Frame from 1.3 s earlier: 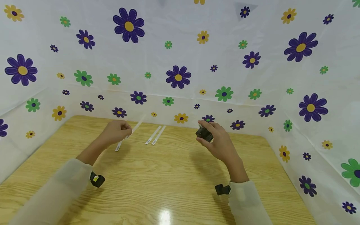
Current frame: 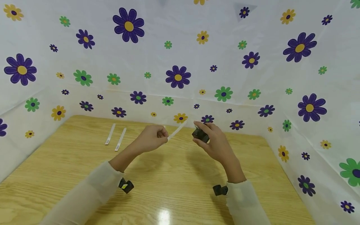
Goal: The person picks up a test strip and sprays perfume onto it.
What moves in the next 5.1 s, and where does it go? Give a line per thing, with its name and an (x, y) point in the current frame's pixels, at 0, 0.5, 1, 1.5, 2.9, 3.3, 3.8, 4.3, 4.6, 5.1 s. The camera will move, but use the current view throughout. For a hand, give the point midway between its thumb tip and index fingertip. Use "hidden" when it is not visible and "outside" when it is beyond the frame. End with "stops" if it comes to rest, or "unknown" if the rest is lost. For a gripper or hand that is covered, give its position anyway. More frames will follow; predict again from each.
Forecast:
white paper test strip: (177, 131) (180, 134) (181, 135) (181, 135) (180, 135) (171, 135) (168, 135) (165, 136) stops
left hand: (169, 138) (173, 140) (174, 141) (175, 140) (174, 141) (167, 140) (163, 139) (161, 139) (160, 140) (158, 139)

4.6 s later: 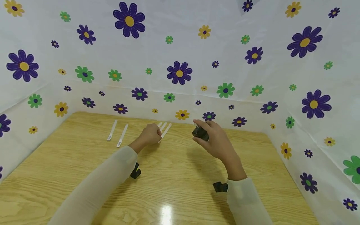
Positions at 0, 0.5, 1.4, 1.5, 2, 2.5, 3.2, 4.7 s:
left hand: (162, 136) (159, 136) (141, 131) (138, 131) (123, 132) (115, 134) (114, 135) (112, 135)

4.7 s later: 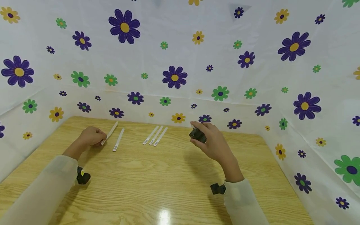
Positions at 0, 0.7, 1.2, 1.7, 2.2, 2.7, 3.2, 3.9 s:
white paper test strip: (110, 133) (120, 130) (133, 130) (145, 131) (158, 131) (170, 134) (175, 134) (175, 133)
left hand: (108, 139) (116, 136) (130, 134) (143, 135) (155, 137) (166, 140) (172, 141) (171, 141)

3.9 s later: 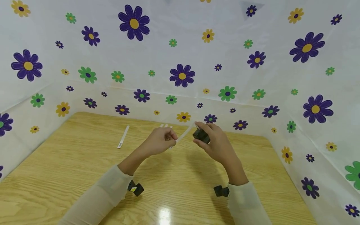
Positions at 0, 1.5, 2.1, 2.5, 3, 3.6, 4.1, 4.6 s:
white paper test strip: (183, 133) (183, 134) (181, 135) (179, 135) (174, 134) (173, 134) stops
left hand: (177, 141) (177, 140) (176, 140) (174, 140) (170, 139) (169, 138) (168, 139) (167, 140)

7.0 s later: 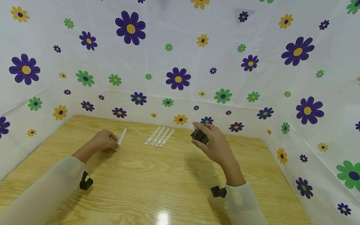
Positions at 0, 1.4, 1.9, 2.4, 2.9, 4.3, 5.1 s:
white paper test strip: (121, 138) (124, 136) (129, 134) (140, 135) (151, 134) (173, 132) (173, 135)
left hand: (122, 143) (121, 142) (126, 139) (136, 139) (148, 138) (171, 139) (173, 141)

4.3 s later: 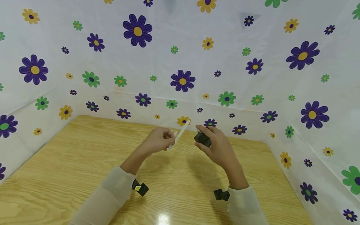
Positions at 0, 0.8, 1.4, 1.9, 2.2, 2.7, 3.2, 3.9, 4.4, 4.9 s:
white paper test strip: (181, 133) (182, 136) (182, 137) (181, 139) (181, 139) (182, 139) (182, 139) (181, 138) (170, 132) (155, 132)
left hand: (175, 140) (177, 142) (177, 143) (178, 144) (178, 144) (178, 144) (178, 144) (177, 143) (166, 137) (154, 135)

